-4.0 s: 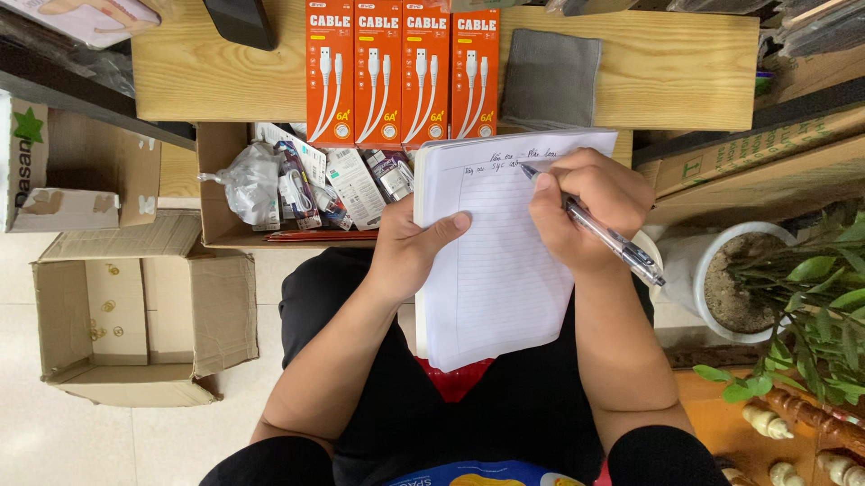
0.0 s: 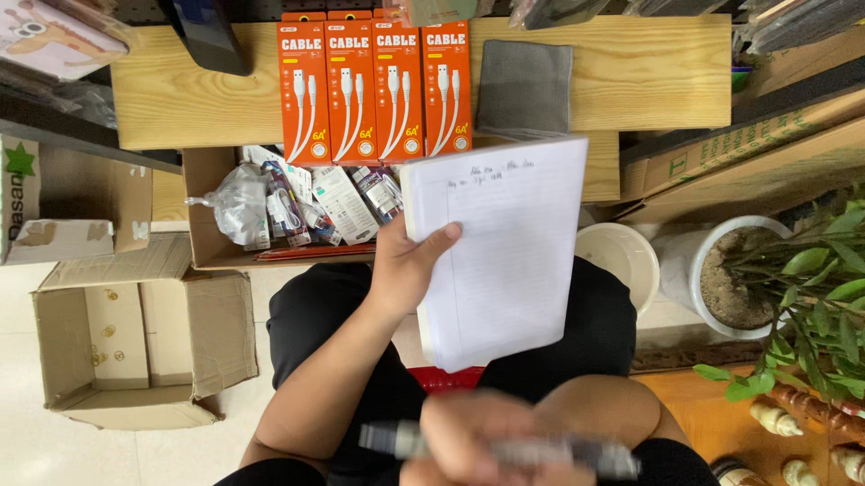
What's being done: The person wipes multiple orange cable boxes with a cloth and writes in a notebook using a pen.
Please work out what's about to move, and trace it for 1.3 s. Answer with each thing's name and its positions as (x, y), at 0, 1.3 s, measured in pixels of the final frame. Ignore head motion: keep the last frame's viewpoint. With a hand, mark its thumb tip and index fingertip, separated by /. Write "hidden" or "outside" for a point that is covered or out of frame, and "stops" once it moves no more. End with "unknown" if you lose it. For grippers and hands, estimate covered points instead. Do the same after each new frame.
white lined notebook: (495, 252) (445, 208)
clear and black pen: (500, 450) (542, 249)
left hand: (454, 229)/(455, 215) (414, 189)/(408, 189)
right hand: (520, 478)/(493, 420) (504, 315)/(542, 251)

